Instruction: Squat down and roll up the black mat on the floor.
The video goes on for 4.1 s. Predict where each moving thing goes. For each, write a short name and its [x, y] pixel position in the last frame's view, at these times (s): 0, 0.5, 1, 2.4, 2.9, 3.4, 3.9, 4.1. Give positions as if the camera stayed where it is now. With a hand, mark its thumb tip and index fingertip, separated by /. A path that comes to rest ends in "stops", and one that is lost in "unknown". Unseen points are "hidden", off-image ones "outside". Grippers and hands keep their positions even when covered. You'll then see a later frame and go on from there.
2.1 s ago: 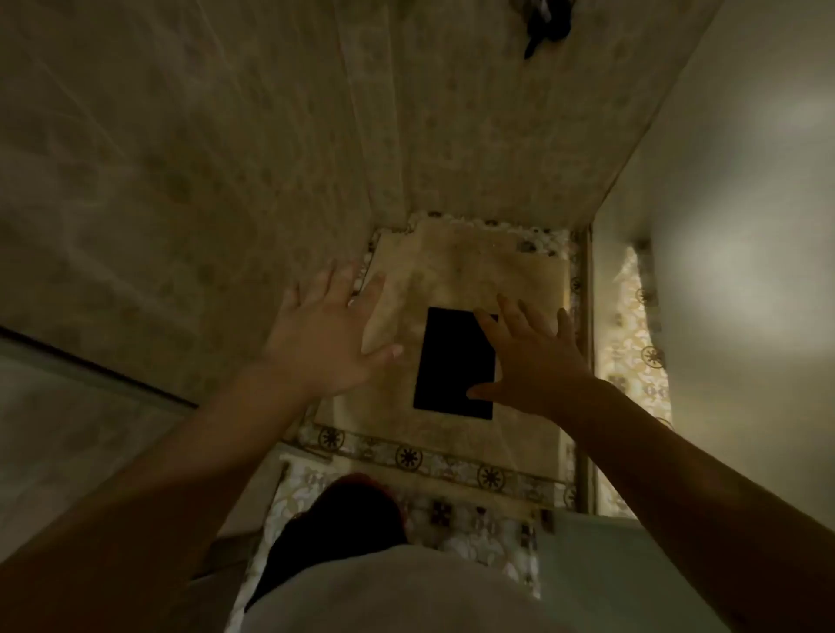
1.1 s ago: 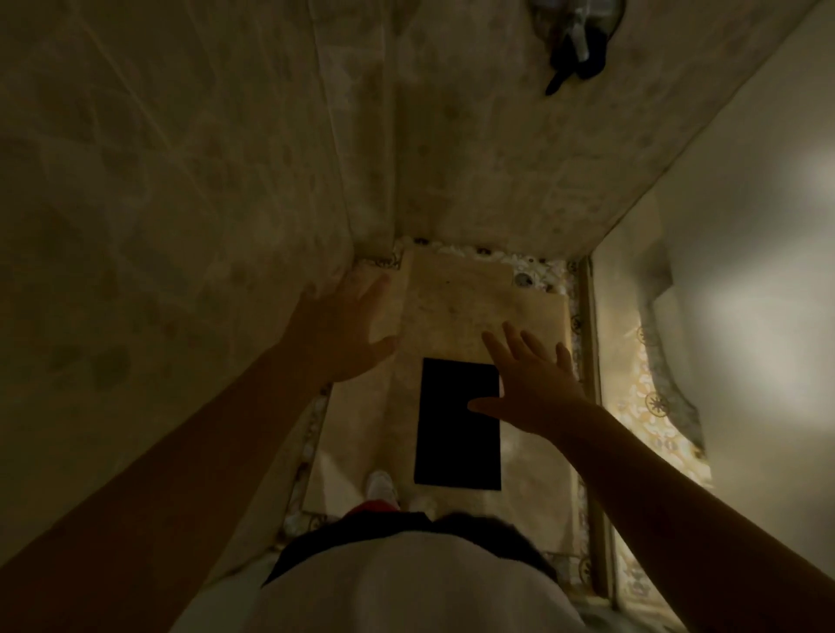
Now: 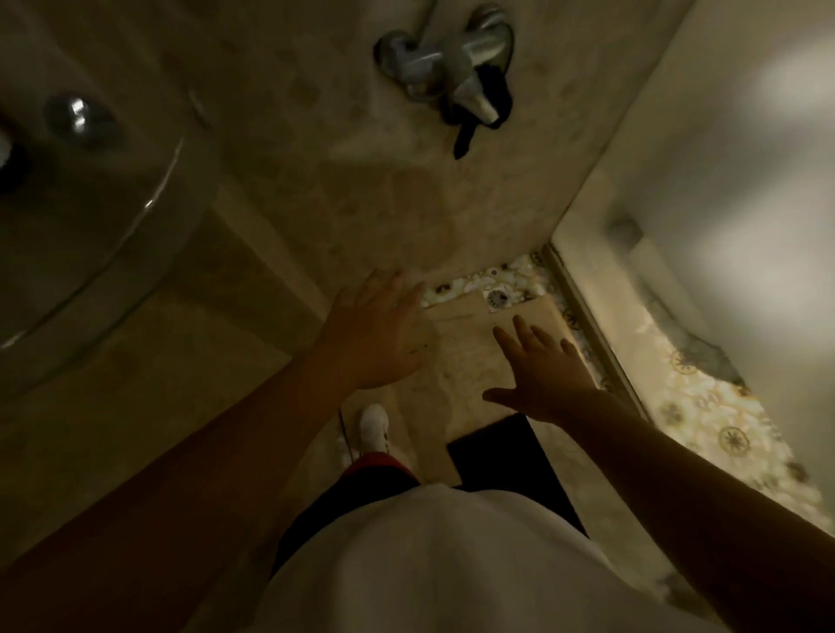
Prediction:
black rubber mat: [515, 478] [515, 478] [515, 478] [515, 478] [515, 478] [513, 499] stops
left hand: [429, 349]/[421, 278] [517, 253]/[543, 207] [643, 280]/[705, 255] [634, 472]/[665, 515] [532, 447]/[544, 466] [504, 419]/[509, 438] [516, 435]/[512, 444] [514, 435]/[512, 440]
right hand: [481, 393]/[497, 320] [518, 321]/[570, 291] [612, 357]/[667, 361] [554, 442]/[558, 499] [501, 441]/[509, 479] [476, 431]/[487, 448] [486, 456]/[487, 462] [486, 456]/[485, 460]

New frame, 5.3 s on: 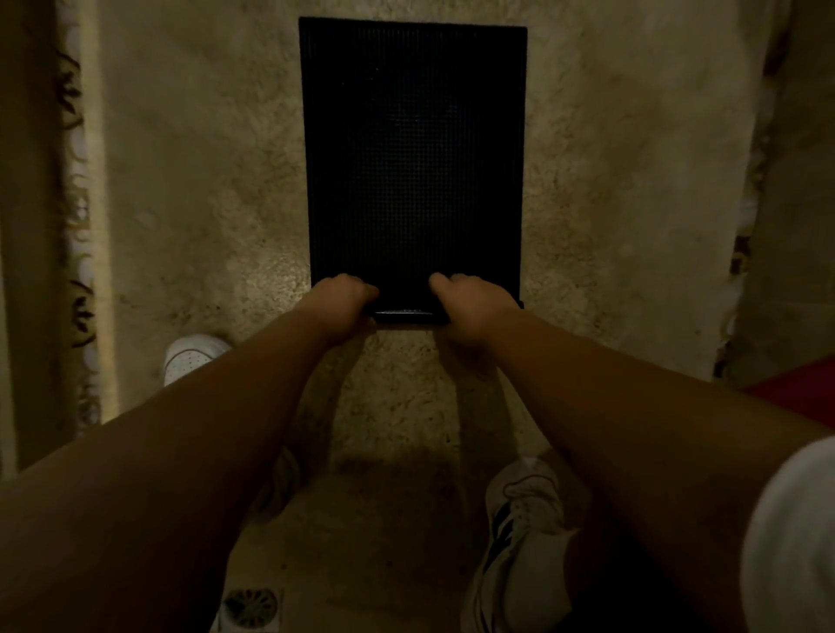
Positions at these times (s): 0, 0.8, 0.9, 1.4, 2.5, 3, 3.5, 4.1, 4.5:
black rubber mat: [415, 176] [413, 173] [412, 171] [420, 162] [418, 148] [416, 133] [415, 124] [416, 117] [414, 116]
left hand: [372, 320]/[371, 302] [375, 321]/[383, 279] [384, 334]/[383, 279] [403, 311]/[392, 252] [428, 309]/[395, 239] [418, 301]/[398, 230] [405, 287]/[381, 219] [417, 280]/[391, 210] [409, 259]/[391, 186]
right hand: [455, 322]/[438, 295] [448, 297]/[436, 284] [446, 295]/[437, 278] [442, 289]/[444, 277] [421, 310]/[459, 227] [417, 307]/[464, 222] [417, 295]/[456, 205] [414, 289]/[461, 199] [417, 279]/[458, 190]

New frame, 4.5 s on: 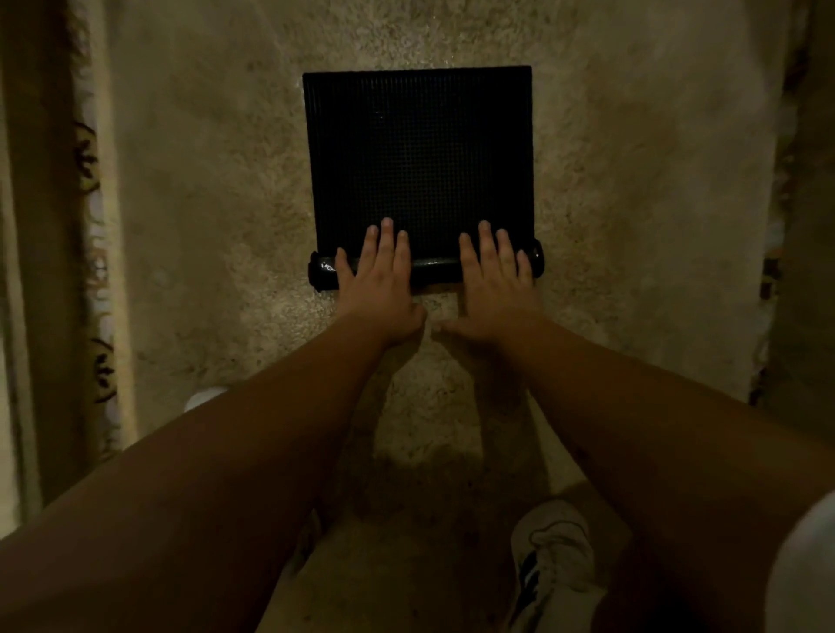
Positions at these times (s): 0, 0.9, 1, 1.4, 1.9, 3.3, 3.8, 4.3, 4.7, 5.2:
black rubber mat: [421, 181] [420, 167] [419, 164] [421, 161] [420, 151] [413, 218] [414, 218] [416, 210] [413, 206] [414, 198]
left hand: [421, 304]/[400, 232] [430, 268]/[401, 187] [431, 253]/[396, 175] [419, 273]/[405, 193] [431, 233]/[401, 150] [428, 259]/[393, 237] [428, 234]/[396, 225] [406, 212]/[390, 210] [404, 182]/[388, 197] [407, 172]/[390, 188]
right hand: [430, 324]/[468, 233] [434, 286]/[466, 187] [432, 278]/[461, 175] [435, 271]/[458, 164] [432, 254]/[447, 161] [456, 272]/[448, 229] [442, 246]/[455, 209] [443, 213]/[455, 190] [439, 189]/[458, 202] [440, 167]/[458, 186]

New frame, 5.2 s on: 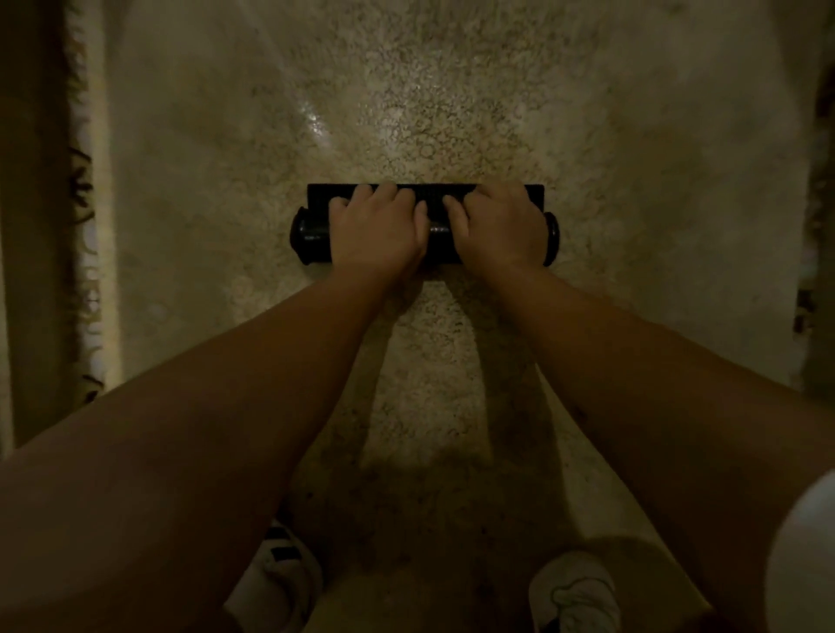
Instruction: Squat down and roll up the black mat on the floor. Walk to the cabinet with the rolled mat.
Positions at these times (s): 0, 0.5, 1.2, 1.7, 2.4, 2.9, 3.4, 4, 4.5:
black rubber mat: [425, 228] [426, 216] [426, 234] [429, 215] [430, 198] [435, 140] hidden hidden hidden
left hand: [418, 203]/[399, 218] [414, 211]/[398, 198] [396, 214]/[386, 216] [403, 250]/[396, 181] [351, 231]/[357, 169] [286, 177]/[317, 77] unknown
right hand: [453, 197]/[472, 215] [455, 175]/[475, 196] [457, 225]/[490, 209] [458, 235]/[490, 183] [503, 236]/[509, 192] [563, 188]/[573, 127] unknown

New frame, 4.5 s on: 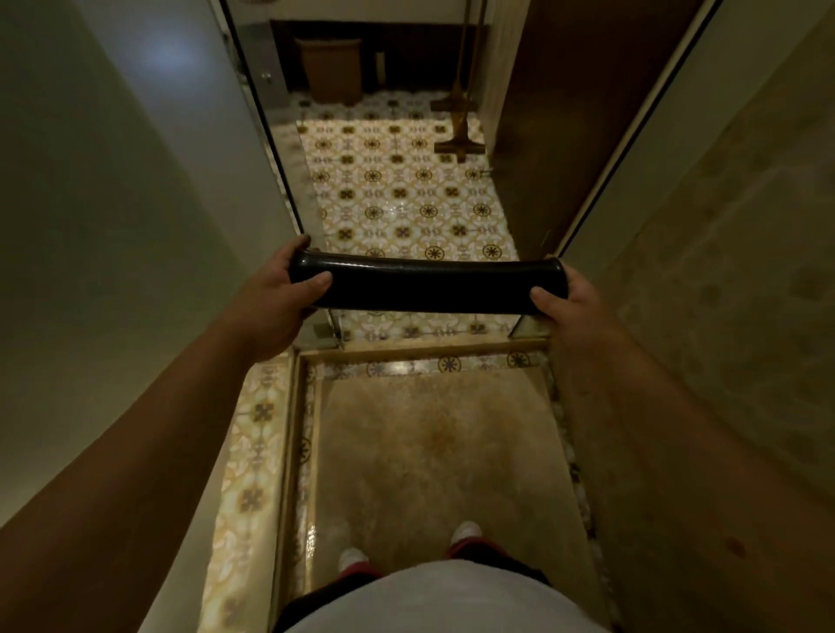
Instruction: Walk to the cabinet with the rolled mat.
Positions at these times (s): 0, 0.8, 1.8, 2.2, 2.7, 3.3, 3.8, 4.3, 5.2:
black rubber mat: [429, 285] [479, 201] [428, 96] [446, 60] [446, 43] [398, 30] [386, 16] outside outside
left hand: [325, 281]/[312, 241] [386, 204]/[360, 179] [358, 102]/[352, 70] [385, 71]/[385, 37] [389, 48]/[371, 32] [350, 29]/[333, 22] [343, 18]/[328, 13] outside outside
right hand: [529, 286]/[524, 262] [569, 198]/[569, 174] [492, 97]/[491, 68] [502, 62]/[501, 38] [500, 40]/[500, 13] [442, 25]/[439, 20] [425, 10]/[422, 0] outside outside

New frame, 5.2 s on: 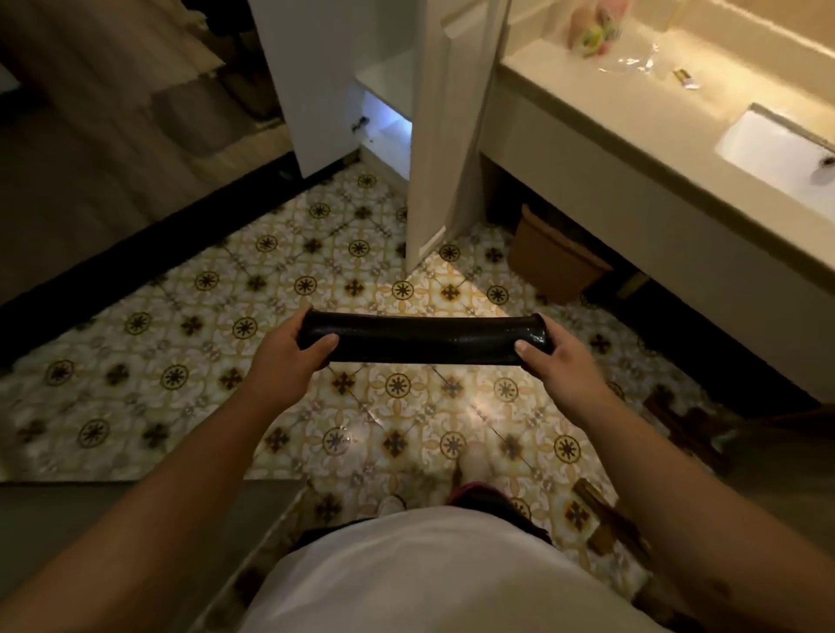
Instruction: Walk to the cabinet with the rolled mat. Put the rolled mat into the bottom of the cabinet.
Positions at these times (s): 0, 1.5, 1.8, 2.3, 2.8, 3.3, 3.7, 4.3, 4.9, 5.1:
black rubber mat: [425, 338] [236, 110] [253, 85] [267, 16] outside outside outside [358, 11] [389, 131] [393, 151]
left hand: [331, 335]/[314, 305] [168, 125]/[159, 112] [186, 79]/[165, 75] [212, 7]/[205, 4] outside outside outside outside [368, 113]/[371, 110] [373, 136]/[377, 131]
right hand: [516, 344]/[513, 321] [296, 100]/[290, 87] [307, 83]/[309, 79] [310, 13]/[316, 14] outside/[326, 9] [332, 14]/[343, 2] [362, 29]/[369, 17] [385, 38]/[392, 23] [408, 145]/[421, 148] [412, 163]/[421, 164]

